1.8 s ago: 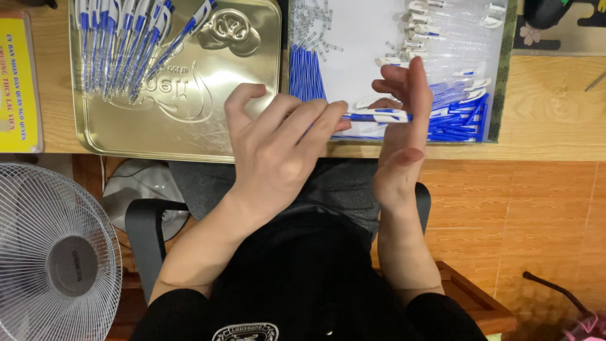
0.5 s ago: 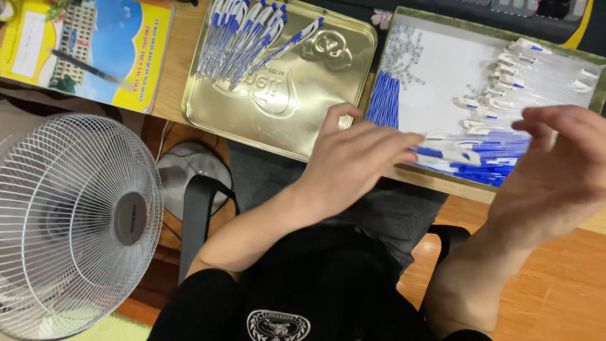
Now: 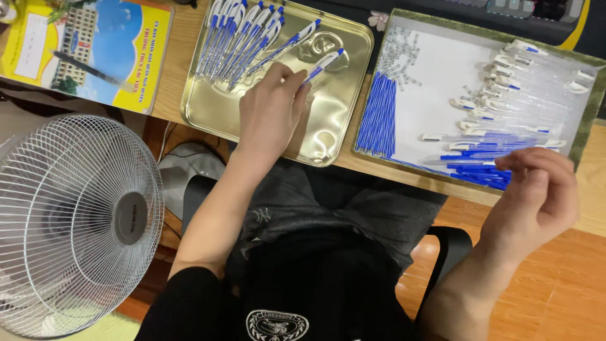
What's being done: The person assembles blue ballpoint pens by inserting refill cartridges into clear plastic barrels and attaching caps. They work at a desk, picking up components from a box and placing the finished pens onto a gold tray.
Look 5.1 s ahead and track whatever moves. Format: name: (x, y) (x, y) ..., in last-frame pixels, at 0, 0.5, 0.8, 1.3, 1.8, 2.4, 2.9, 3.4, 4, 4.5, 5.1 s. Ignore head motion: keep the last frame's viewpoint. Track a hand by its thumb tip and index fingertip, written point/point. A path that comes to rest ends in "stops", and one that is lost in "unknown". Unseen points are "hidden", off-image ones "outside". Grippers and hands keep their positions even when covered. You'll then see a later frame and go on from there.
blue and white ballpoint pen: (308, 78) (275, 46) (284, 60) stops
clear pen barrel with white clip: hidden hidden hidden hidden hidden hidden (516, 81) (431, 161) (349, 185) (379, 212) (358, 235)
small metal spring: hidden hidden hidden hidden hidden hidden hidden hidden hidden (413, 212) (383, 232)
left hand: (305, 86)/(303, 76) (278, 56)/(269, 40) (307, 60)/(302, 36) (352, 127)/(407, 62) (407, 158)/(424, 142) (379, 132)/(388, 124) (344, 145)/(356, 137) (412, 160)/(424, 117) (362, 188)/(368, 181) (401, 218)/(404, 210) (381, 236)/(384, 228)
right hand: (536, 168)/(518, 165) (494, 169)/(481, 168) (510, 164)/(505, 175) outside (498, 115)/(493, 105) (537, 87)/(540, 89) (492, 83)/(494, 77) (419, 164)/(431, 147) (420, 90)/(425, 98) (423, 216)/(424, 214) (390, 238)/(383, 234)

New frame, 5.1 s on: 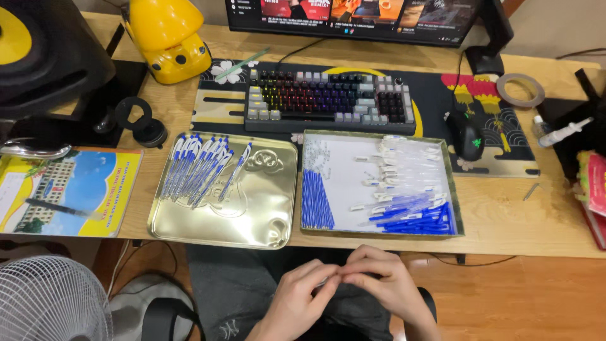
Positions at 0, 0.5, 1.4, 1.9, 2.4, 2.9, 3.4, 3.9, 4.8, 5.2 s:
clear pen barrel with white clip: (320, 283) (304, 262) (261, 213) (259, 220) (277, 237) (266, 221) (283, 230) (291, 231) (287, 228) (309, 221)
small metal spring: (339, 275) (325, 254) hidden hidden hidden hidden hidden hidden hidden hidden
thin blue ink refill: hidden hidden (319, 199) (324, 213) (326, 210) (303, 190) (324, 210) (337, 207) (350, 219) (352, 194)
blue plastic pen plunger: hidden hidden hidden hidden hidden hidden (412, 204) (397, 202) (382, 217) (384, 179)
left hand: (338, 278)/(339, 272) (323, 258)/(328, 251) (284, 202)/(283, 191) (295, 214)/(296, 206) (300, 221)/(300, 218) (282, 211)/(285, 205) (300, 221)/(304, 217) (311, 218)/(315, 215) (325, 225)/(330, 216) (333, 210)/(336, 199)
right hand: (345, 277)/(340, 277) (327, 256)/(329, 251) (329, 203)/(326, 199) (343, 212)/(338, 210) (349, 166)/(343, 160) (371, 191)/(368, 186) (404, 202)/(411, 202) (389, 203)/(389, 198) (372, 221)/(353, 211) (378, 185)/(380, 161)

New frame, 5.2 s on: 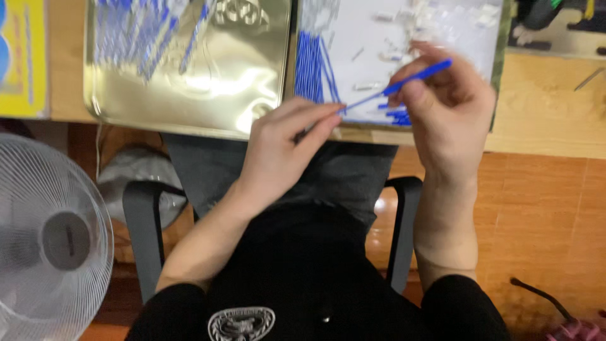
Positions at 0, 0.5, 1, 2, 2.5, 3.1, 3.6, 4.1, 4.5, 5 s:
clear pen barrel with white clip: (301, 135) (318, 158) (323, 163) (321, 146) (293, 151) (297, 148) (300, 146) (286, 140) (216, 78) (223, 46)
blue plastic pen plunger: (417, 78) (363, 94) (359, 101) (331, 120) (258, 125) (263, 127) (266, 126) (257, 125) (186, 29) outside
left hand: (335, 121)/(341, 105) (327, 133)/(349, 107) (333, 142)/(352, 119) (325, 126)/(334, 95) (274, 132)/(260, 107) (303, 141)/(287, 108) (301, 147)/(277, 102) (293, 147)/(223, 87) (205, 71)/outside (373, 99)/(381, 73)
right hand: (406, 87)/(415, 46) (363, 82)/(385, 42) (355, 87)/(375, 73) (351, 113)/(331, 117) (345, 167)/(330, 165) (341, 175)/(330, 169) (346, 171)/(332, 167) (315, 159)/(304, 149) (398, 128)/(379, 117) (439, 152)/(421, 147)

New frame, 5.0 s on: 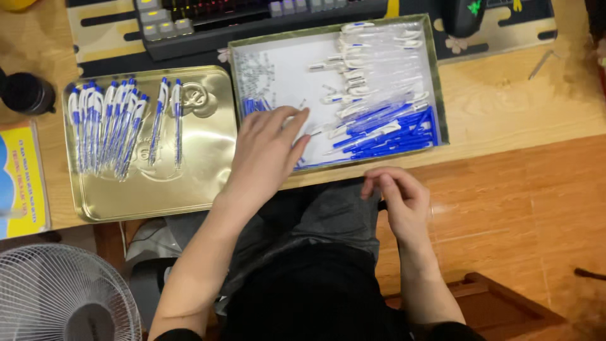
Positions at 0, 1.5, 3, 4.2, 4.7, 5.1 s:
clear pen barrel with white clip: hidden (210, 201) (180, 203) (260, 210) (233, 203) (231, 208)
small metal spring: hidden hidden (202, 176) (287, 196) (276, 193) (266, 190)
thin blue ink refill: hidden (269, 128) (268, 123) (318, 192) (304, 168) (319, 169)
left hand: (308, 139)/(308, 115) (226, 193)/(237, 187) (204, 183)/(205, 176) (288, 202)/(293, 194) (258, 190)/(266, 178) (263, 194)/(270, 188)
right hand: (382, 173)/(365, 172) (286, 107)/(293, 111) (270, 131)/(276, 131) (294, 197)/(287, 192) (289, 171)/(269, 167) (304, 172)/(322, 138)

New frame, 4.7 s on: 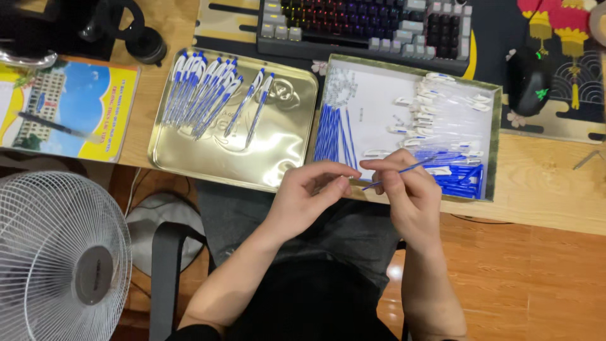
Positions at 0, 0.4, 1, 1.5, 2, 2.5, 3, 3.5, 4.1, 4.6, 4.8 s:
clear pen barrel with white clip: (320, 185) (324, 186) (318, 173) (307, 177) (300, 173) (278, 164) (280, 163) (296, 175) (292, 176) stops
small metal spring: (362, 187) (361, 180) (349, 164) hidden hidden hidden hidden hidden hidden hidden hidden
thin blue ink refill: (400, 172) (425, 175) (381, 180) (375, 188) (359, 157) (328, 141) (326, 142) (355, 156) (350, 156) (353, 160) (354, 159)
blue plastic pen plunger: hidden hidden hidden hidden hidden hidden (417, 159) (405, 155) stops
left hand: (348, 180)/(357, 172) (359, 183)/(365, 180) (346, 169)/(351, 163) (348, 182)/(352, 176) (321, 168)/(325, 165) (299, 153)/(304, 147) (296, 154)/(300, 150) (320, 165)/(326, 161) stops
right hand: (388, 170)/(364, 164) (414, 173)/(436, 151) (378, 177)/(366, 166) (375, 192)/(362, 181) (458, 139)/(441, 143) (413, 171)/(414, 167) (412, 163)/(409, 163) (401, 153)/(395, 150) stops

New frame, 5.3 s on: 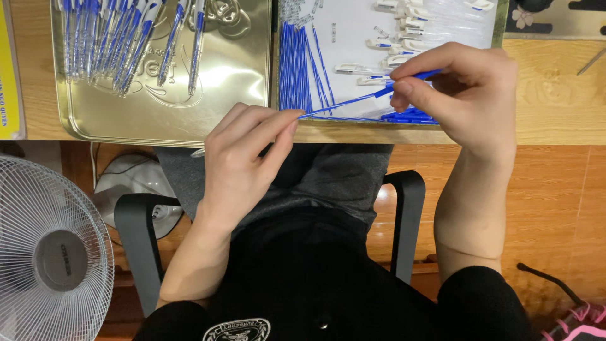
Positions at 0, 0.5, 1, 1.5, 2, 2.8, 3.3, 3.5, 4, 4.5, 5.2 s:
clear pen barrel with white clip: (250, 135) (288, 144) (317, 150) (300, 140) (293, 113) (300, 135) (251, 108) (250, 103) (222, 90) (217, 77) (205, 46)
blue plastic pen plunger: (408, 82) (386, 84) (347, 95) (300, 98) (256, 74) (276, 102) (203, 58) (202, 49) (181, 38) (190, 23) outside
left hand: (291, 121)/(300, 111) (317, 126)/(324, 113) (331, 150)/(339, 110) (314, 129)/(299, 75) (280, 104)/(245, 51) (302, 142)/(283, 91) (247, 94)/(207, 41) (239, 86)/(200, 30) (220, 79)/(174, 27) (210, 25)/outside (319, 117)/(320, 1)
right hand: (395, 80)/(397, 77) (383, 85)/(375, 74) (345, 88)/(372, 67) (339, 119)/(306, 101) (321, 158)/(313, 140) (314, 167)/(305, 157) (327, 157)/(311, 149) (322, 165)/(306, 161) (317, 173)/(304, 170) (364, 156)/(364, 197) (414, 114)/(367, 29)

